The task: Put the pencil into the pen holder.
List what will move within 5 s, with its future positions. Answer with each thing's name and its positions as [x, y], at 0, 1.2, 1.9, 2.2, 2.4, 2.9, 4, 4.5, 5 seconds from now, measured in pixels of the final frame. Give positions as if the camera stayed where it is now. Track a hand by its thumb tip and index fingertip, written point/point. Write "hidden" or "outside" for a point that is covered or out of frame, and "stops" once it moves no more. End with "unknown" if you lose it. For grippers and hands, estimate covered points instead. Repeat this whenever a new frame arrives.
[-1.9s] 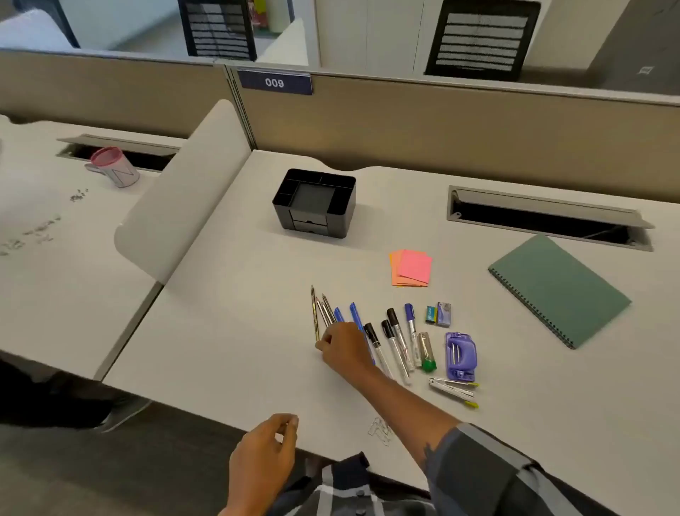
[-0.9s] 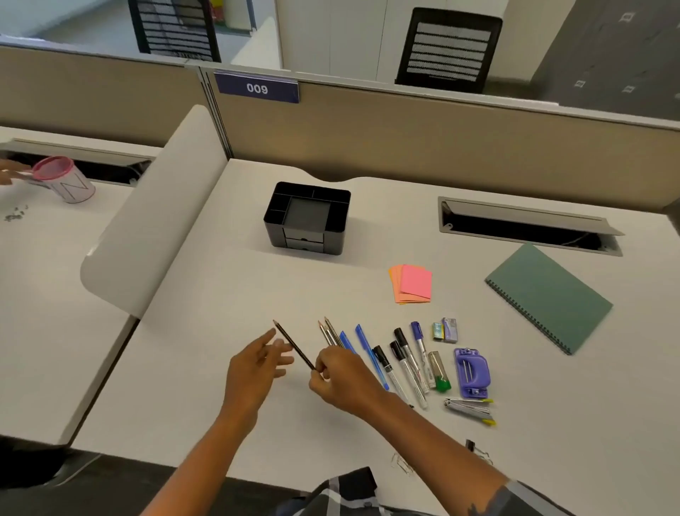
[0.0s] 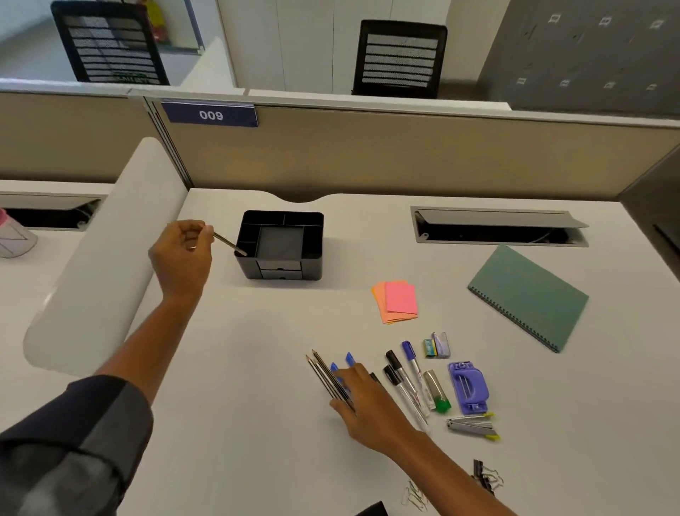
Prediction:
dark pencil: [226, 243] [250, 236] stops
dark pencil: [321, 378] [321, 383] [310, 376] [310, 370] [296, 345] [234, 235] [233, 234] [239, 241] [239, 241]
dark pencil: [327, 379] [327, 379] [327, 379] [327, 379] [327, 379] [327, 379] [329, 383] [323, 381] [310, 385]
left hand: [207, 226]/[199, 227] [235, 319]/[234, 311] [282, 348]/[291, 347] [285, 340]/[287, 341] [271, 317]/[271, 317] [218, 220]/[214, 217] [238, 238]/[225, 236] [258, 301]/[258, 299] [287, 363]/[288, 361]
right hand: [332, 398]/[334, 373] [337, 404]/[344, 407] [327, 397]/[335, 401] [326, 389]/[333, 393] [319, 379]/[322, 359] [328, 392]/[330, 365] [345, 402]/[354, 406] [338, 395]/[345, 404] [321, 399]/[329, 402]

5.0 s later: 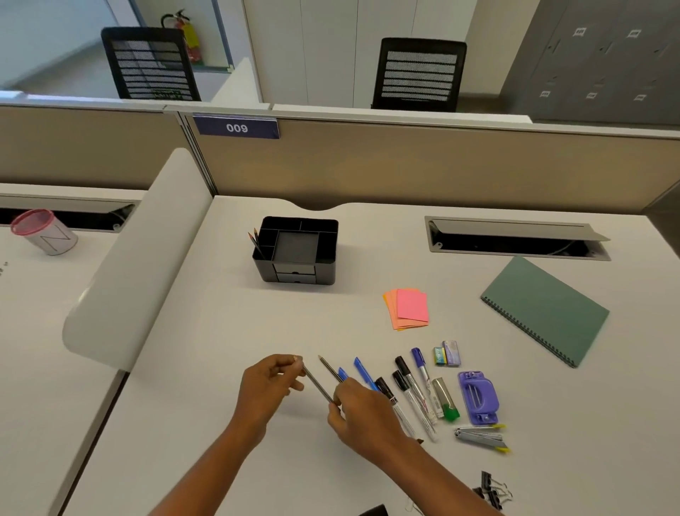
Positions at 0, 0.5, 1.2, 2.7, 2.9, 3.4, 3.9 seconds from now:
dark pencil: [319, 385] [257, 277] [262, 242] [259, 241] [259, 241] [259, 241] hidden
dark pencil: [330, 369] [330, 369] [330, 369] [325, 369] [316, 372] [285, 332] [253, 238]
left hand: [297, 362]/[299, 361] [241, 267]/[240, 265] [262, 230]/[258, 230] [289, 349]/[286, 336] [289, 355]/[293, 350] [259, 313]/[258, 311] [234, 218]/[231, 220]
right hand: [329, 400]/[336, 403] [329, 401]/[336, 373] [340, 398]/[342, 384] [349, 399]/[353, 402] [339, 398]/[343, 400] [334, 388]/[336, 362] [343, 395]/[346, 370]

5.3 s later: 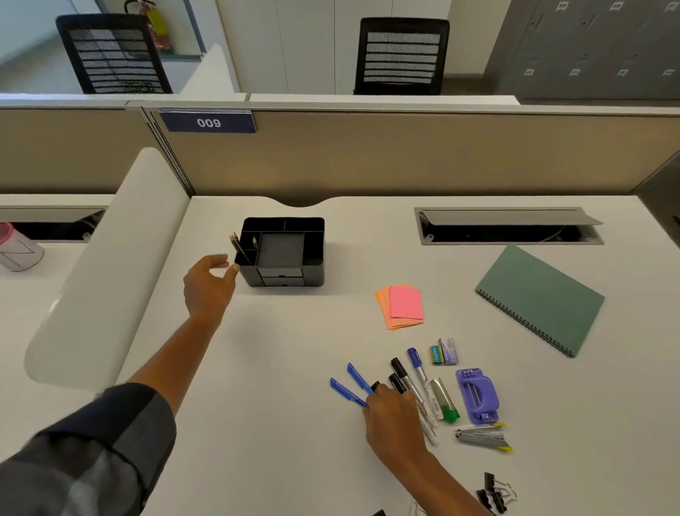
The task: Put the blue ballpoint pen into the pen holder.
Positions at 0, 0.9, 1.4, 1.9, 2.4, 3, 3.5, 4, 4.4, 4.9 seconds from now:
blue ballpoint pen: [350, 394] [338, 363] [259, 256] [243, 222] [246, 235] [261, 237] stops
blue ballpoint pen: [359, 379] [363, 385] [366, 388] [362, 386] [359, 384] [358, 385] [351, 377] [339, 379] [292, 289] [239, 223]
left hand: [235, 266]/[226, 260] [305, 340]/[305, 341] [229, 243]/[224, 244] [217, 197]/[210, 197] [235, 221]/[234, 222] [237, 221]/[230, 205] [320, 335]/[315, 319] [317, 357]/[316, 355] [266, 275]/[263, 275] [222, 197]/[213, 194]
right hand: [367, 437]/[371, 426] [347, 387]/[351, 376] [374, 405]/[375, 401] [375, 406]/[374, 401] [373, 406]/[370, 399] [374, 404]/[373, 406] [363, 394]/[363, 393] [353, 393]/[352, 390] [346, 391]/[347, 368] [353, 398]/[353, 380]

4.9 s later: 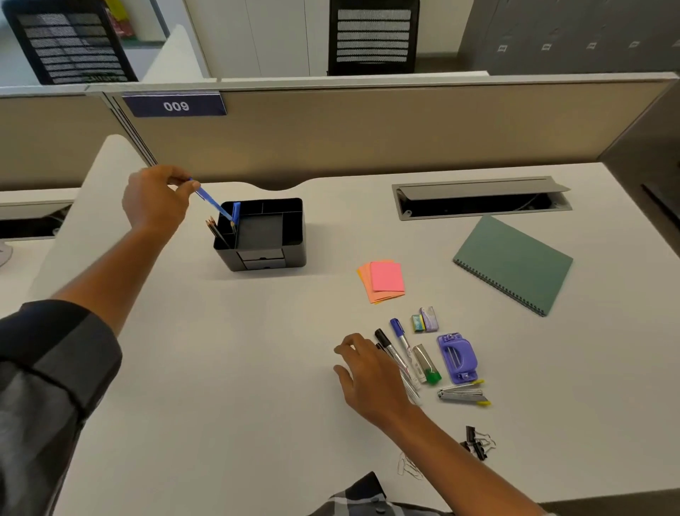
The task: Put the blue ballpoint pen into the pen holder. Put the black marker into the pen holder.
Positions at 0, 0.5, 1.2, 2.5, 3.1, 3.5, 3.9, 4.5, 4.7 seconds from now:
blue ballpoint pen: [215, 204] [219, 220] [234, 216] stops
black-capped marker: hidden hidden [376, 370] [346, 368] [233, 237] [203, 185] [217, 194] [217, 203] [218, 203]
left hand: [195, 179]/[186, 177] [213, 204]/[209, 205] [220, 214]/[223, 210] [329, 355]/[329, 345] [202, 236]/[197, 231] [187, 178]/[176, 171] [206, 183]/[200, 177] [213, 200]/[212, 197] [210, 201]/[209, 195]
right hand: [339, 367]/[338, 351] [346, 366]/[346, 358] [389, 375]/[392, 369] [348, 373]/[358, 372] [348, 382]/[351, 353] [355, 377]/[354, 353] [359, 368]/[359, 350] [365, 365]/[363, 352] [368, 364]/[367, 351]

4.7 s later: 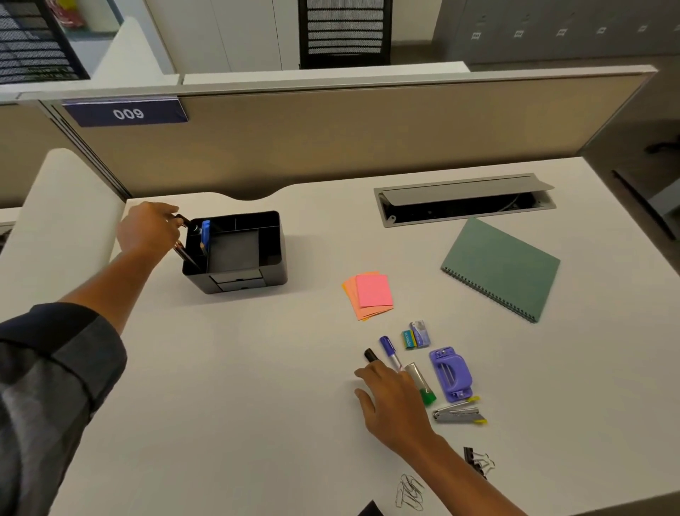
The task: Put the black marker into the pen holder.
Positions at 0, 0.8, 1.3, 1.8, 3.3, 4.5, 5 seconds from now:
black-capped marker: hidden [373, 386] [344, 395] [257, 303] [193, 226] [186, 220] [186, 220]
black-capped marker: [371, 355] [371, 355] [371, 355] [371, 355] [371, 355] [359, 374] [331, 389]
left hand: [174, 221]/[173, 214] [177, 276]/[150, 246] [321, 382]/[322, 365] [226, 301]/[224, 295] [186, 215]/[179, 214] [286, 368]/[280, 335] [307, 376]/[308, 367]
right hand: [359, 392]/[357, 377] [377, 392]/[382, 386] [343, 397]/[348, 397] [335, 395]/[339, 361] [351, 400]/[351, 384] [376, 398]/[382, 403] [343, 403]/[345, 397]

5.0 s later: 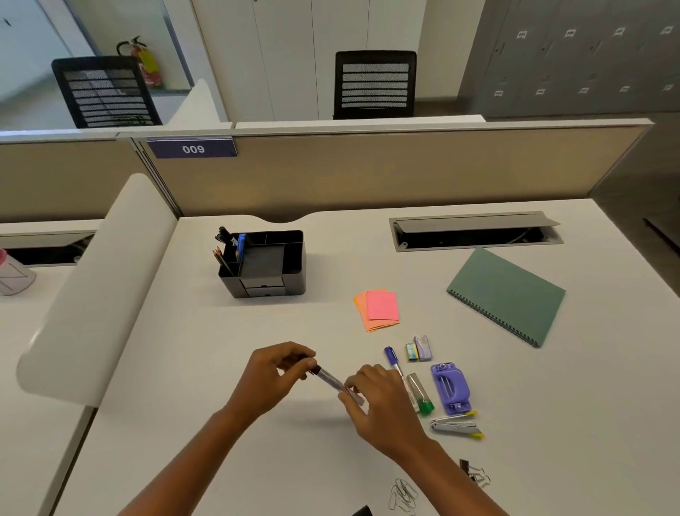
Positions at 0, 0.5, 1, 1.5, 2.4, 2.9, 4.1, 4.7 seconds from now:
black-capped marker: [334, 382] [231, 225] [233, 230] [233, 233] [236, 228] [236, 228] hidden hidden
blue-capped marker: [396, 367] [396, 367] [396, 367] [396, 367] [396, 375] [356, 363] [224, 220] [226, 234]
left hand: [313, 362]/[315, 355] [209, 226]/[211, 222] [219, 217]/[216, 215] [231, 224]/[225, 223] [219, 245]/[219, 238] [314, 356]/[313, 329] [213, 211]/[210, 205] [226, 232]/[225, 228]
right hand: [342, 392]/[346, 389] [349, 394]/[349, 377] [358, 386]/[357, 373] [363, 387]/[363, 376] [396, 400]/[406, 400] [366, 378]/[372, 381] [349, 397]/[350, 374] [350, 397]/[350, 380]

